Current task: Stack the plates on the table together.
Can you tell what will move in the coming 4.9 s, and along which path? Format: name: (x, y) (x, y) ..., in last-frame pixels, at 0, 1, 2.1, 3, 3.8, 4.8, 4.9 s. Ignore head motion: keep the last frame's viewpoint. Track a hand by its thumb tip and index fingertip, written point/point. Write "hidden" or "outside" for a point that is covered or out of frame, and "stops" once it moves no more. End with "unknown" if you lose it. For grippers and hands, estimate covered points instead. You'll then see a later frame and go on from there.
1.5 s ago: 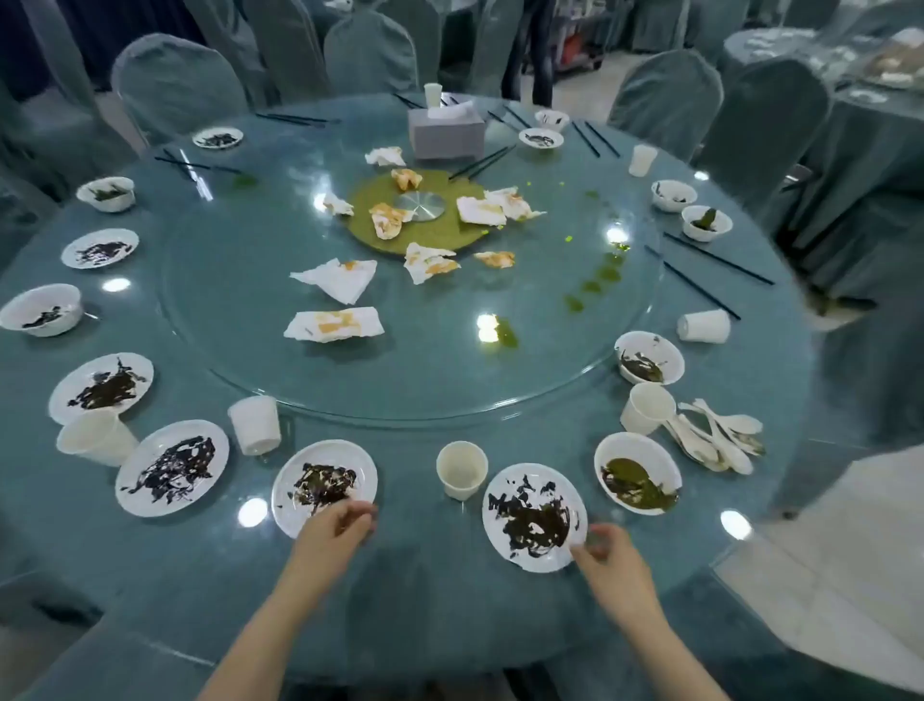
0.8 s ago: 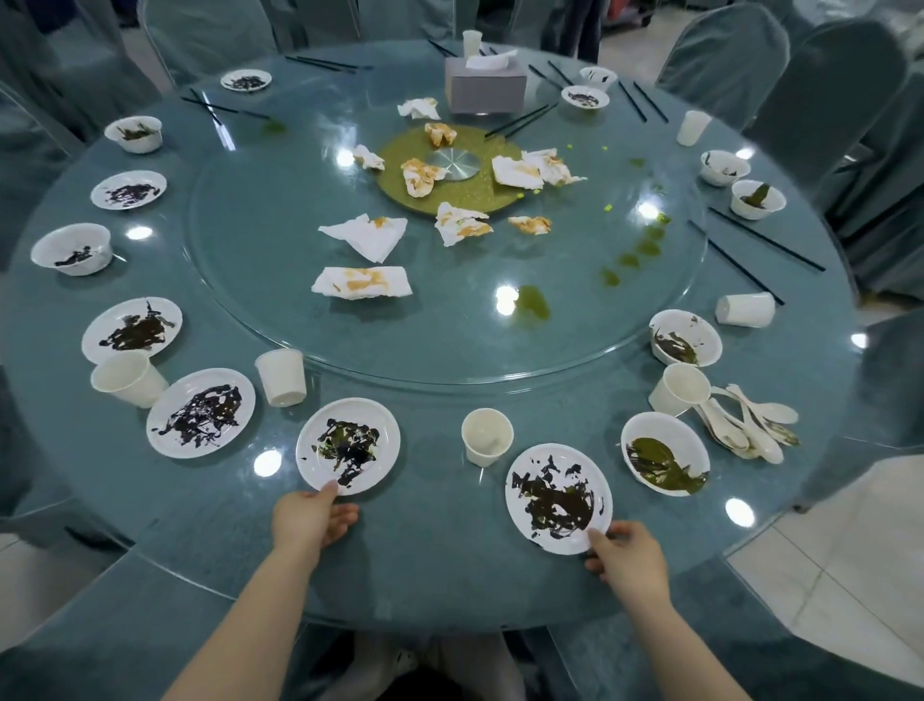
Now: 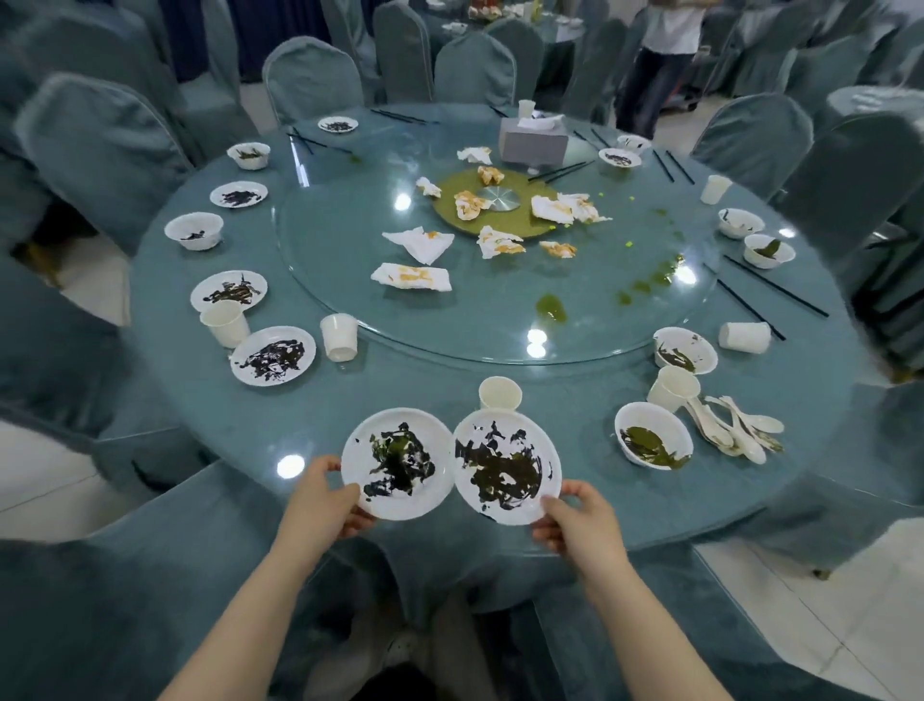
white plate with thick brown sauce: (505, 465) (178, 438) (58, 437) outside hidden hidden hidden
white plate with dark sauce streaks: (273, 356) (273, 356) (264, 374) outside outside outside outside
left hand: (350, 491)/(350, 466) (107, 467)/(101, 443) outside outside outside outside outside
right hand: (545, 499)/(548, 492) (236, 435)/(235, 420) (293, 394)/(291, 390) outside outside outside outside

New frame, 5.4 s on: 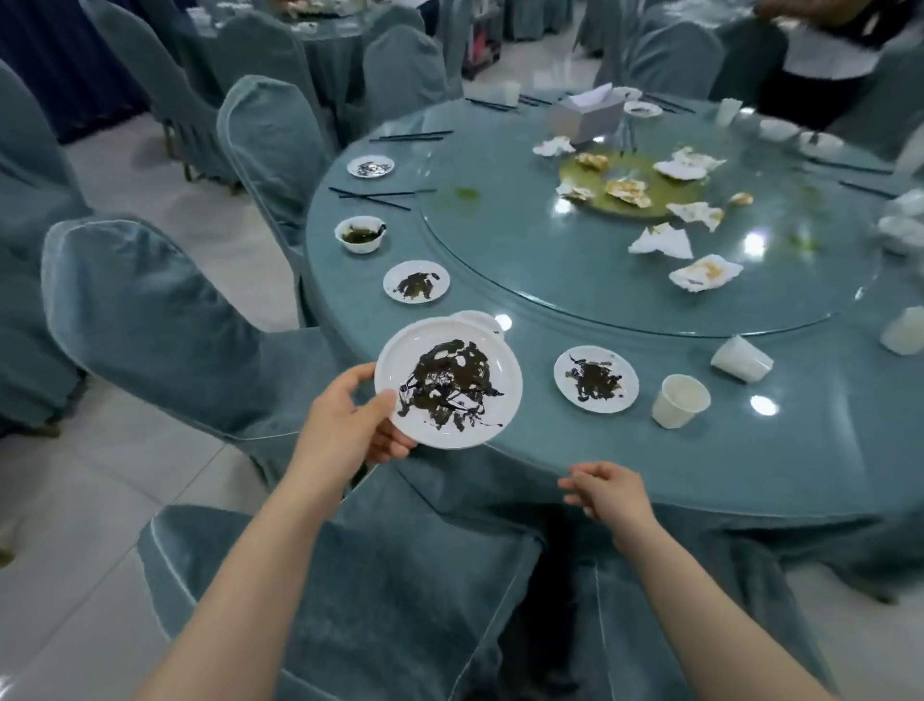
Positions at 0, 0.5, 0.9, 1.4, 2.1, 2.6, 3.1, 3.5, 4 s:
white plate with dark sauce streaks: (449, 382) (487, 370) (461, 384) (278, 421) hidden hidden hidden hidden hidden
white plate with brown-green sauce patch: (596, 379) (596, 379) (589, 391) (433, 389) (62, 427) (52, 293) (110, 211) (211, 188) (307, 189)
left hand: (388, 393)/(392, 372) (441, 371)/(446, 355) (415, 386)/(416, 366) (218, 434)/(226, 409) outside outside (38, 199)/(46, 181) (154, 173)/(162, 157) (260, 172)/(270, 164)
right hand: (577, 479)/(572, 474) (601, 405)/(597, 423) (598, 422)/(592, 430) (456, 436)/(452, 454) (113, 437)/(89, 445) (78, 290)/(74, 278) (143, 227)/(136, 222) (269, 289)/(269, 287) (406, 296)/(420, 306)

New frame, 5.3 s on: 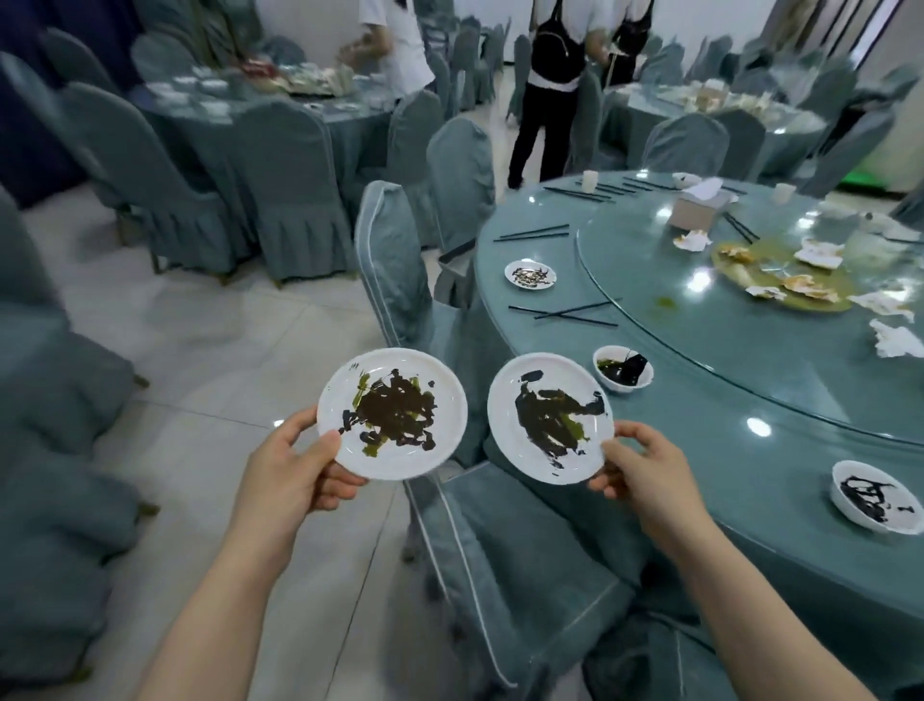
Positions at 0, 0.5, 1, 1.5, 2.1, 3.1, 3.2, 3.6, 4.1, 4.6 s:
white plate with brown-green sauce patch: (393, 413) (225, 418) (197, 295) hidden hidden hidden hidden hidden hidden hidden
white plate with broad sauce smear: (550, 418) (309, 400) (220, 296) (297, 230) (377, 188) (446, 190) (448, 192) (445, 197) (426, 202) hidden
white plate with crisscross sauce marks: (530, 275) (530, 275) (530, 275) (530, 275) (530, 275) (524, 276) (523, 276) (508, 236) (431, 201) (421, 202)
left hand: (334, 434)/(339, 411) (172, 443)/(177, 411) (146, 300)/(145, 278) (254, 214)/(259, 204) (346, 174)/(353, 163) (423, 178)/(429, 168) (425, 180)/(431, 171) (426, 183)/(431, 174) (411, 188)/(423, 185) (413, 186)/(422, 190)
right hand: (601, 445)/(597, 432) (361, 403)/(351, 391) (259, 285)/(242, 291) (320, 224)/(321, 220) (420, 214)/(417, 209) (525, 292)/(537, 297) (526, 294)/(536, 295) (515, 254)/(525, 248) (441, 223)/(448, 214) (430, 221)/(427, 214)

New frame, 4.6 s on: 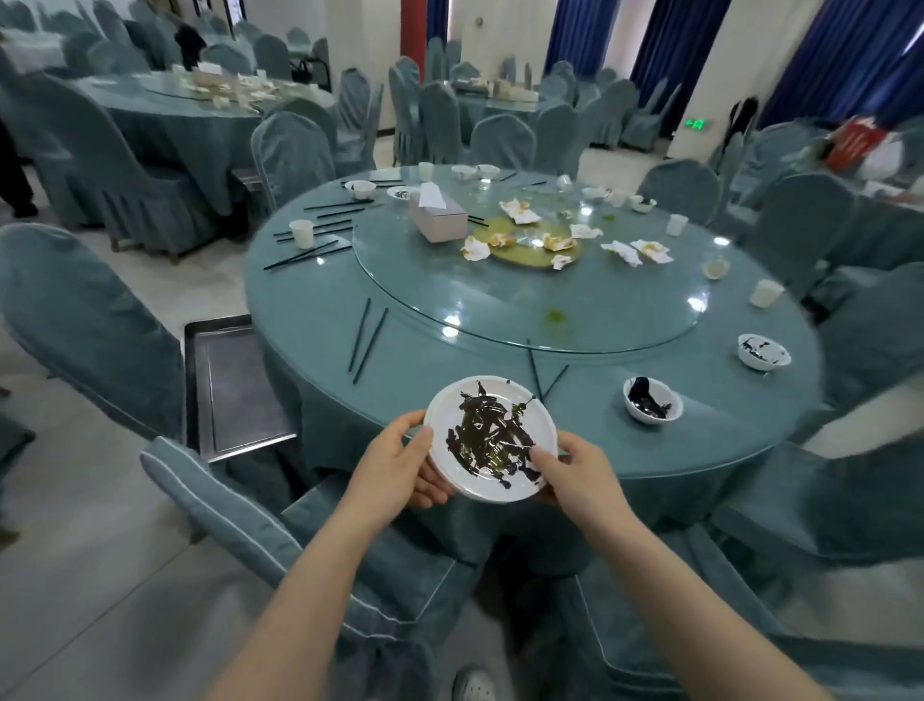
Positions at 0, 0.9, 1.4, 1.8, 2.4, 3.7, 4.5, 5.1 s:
white plate with crisscross sauce marks: (491, 438) (489, 419) (503, 346) (529, 293) (585, 294) (493, 363) (479, 376) (479, 376)
white bowl with black sauce: (651, 400) (651, 400) (651, 400) (651, 400) (652, 402) (613, 389) (583, 404) (561, 436)
left hand: (428, 426)/(440, 417) (444, 414)/(445, 394) (468, 342)/(467, 332) (497, 296)/(497, 284) (557, 292)/(555, 284) (474, 370)/(464, 366) (461, 395)/(455, 395) (473, 419)/(477, 418)
right hand: (532, 450)/(522, 447) (529, 426)/(527, 425) (534, 353)/(531, 353) (571, 299)/(562, 304) (672, 400)/(679, 400) (636, 396)/(633, 393) (607, 409)/(604, 406) (589, 445)/(585, 440)

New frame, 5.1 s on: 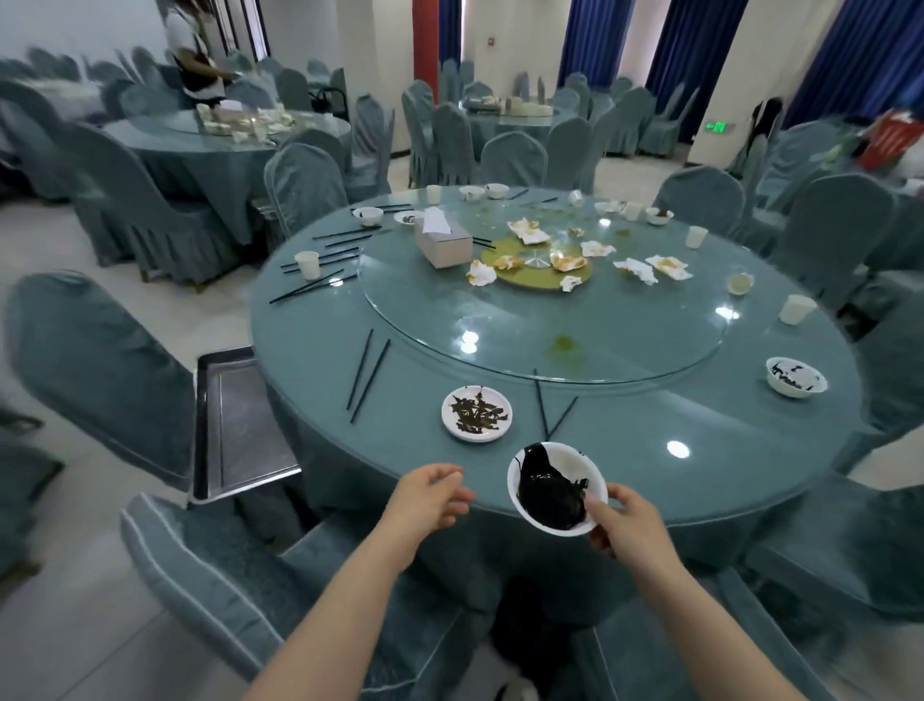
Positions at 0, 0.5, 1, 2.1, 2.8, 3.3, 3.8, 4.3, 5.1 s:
white plate with crisscross sauce marks: (476, 413) (476, 413) (476, 413) (458, 404) (154, 455) outside outside (81, 252) (198, 232)
white bowl with black sauce: (557, 489) (536, 480) (450, 455) (295, 429) outside outside outside outside (171, 219)
left hand: (457, 475)/(463, 471) (500, 474)/(502, 463) (416, 463)/(422, 449) (265, 443)/(259, 431) outside outside outside outside (141, 213)/(151, 211)
right hand: (588, 500)/(583, 494) (568, 482)/(563, 479) (549, 471)/(545, 473) (482, 422)/(476, 418) (211, 471)/(198, 463) (53, 411)/(46, 410) (31, 311)/(28, 310) (96, 263)/(97, 263) (195, 244)/(203, 243)

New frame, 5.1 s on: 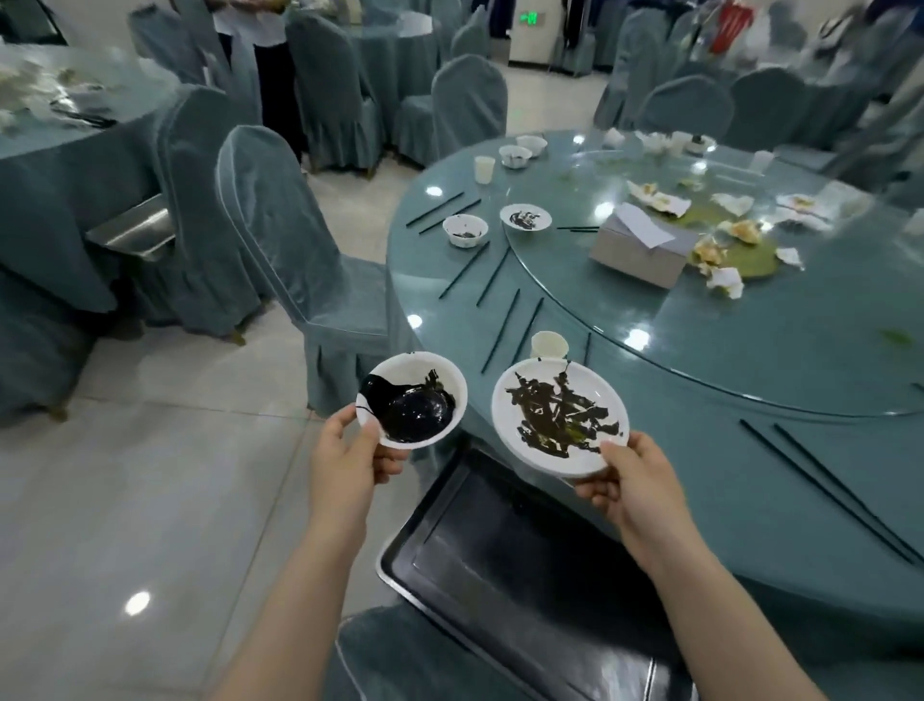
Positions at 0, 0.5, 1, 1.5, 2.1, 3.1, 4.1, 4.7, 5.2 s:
white plate with crisscross sauce marks: (560, 415) (426, 369) (468, 290) (505, 263) (517, 256) (534, 232) stops
white bowl with black sauce: (411, 400) (281, 285) (340, 216) (429, 193) (462, 224) (438, 207) (351, 116) (311, 103) (207, 91)
left hand: (373, 425)/(374, 406) (248, 290)/(253, 281) (315, 213)/(321, 210) (408, 188)/(413, 187) (446, 219)/(451, 215) (420, 205)/(427, 200) (335, 117)/(338, 111) (291, 106)/(298, 101) (195, 96)/(194, 80)
right hand: (601, 446)/(597, 434) (429, 378)/(426, 372) (468, 289)/(467, 284) (495, 262)/(499, 261) (513, 250)/(519, 251) (531, 223)/(545, 230) (424, 175)/(423, 173) (362, 127)/(362, 124) (247, 104)/(245, 105)

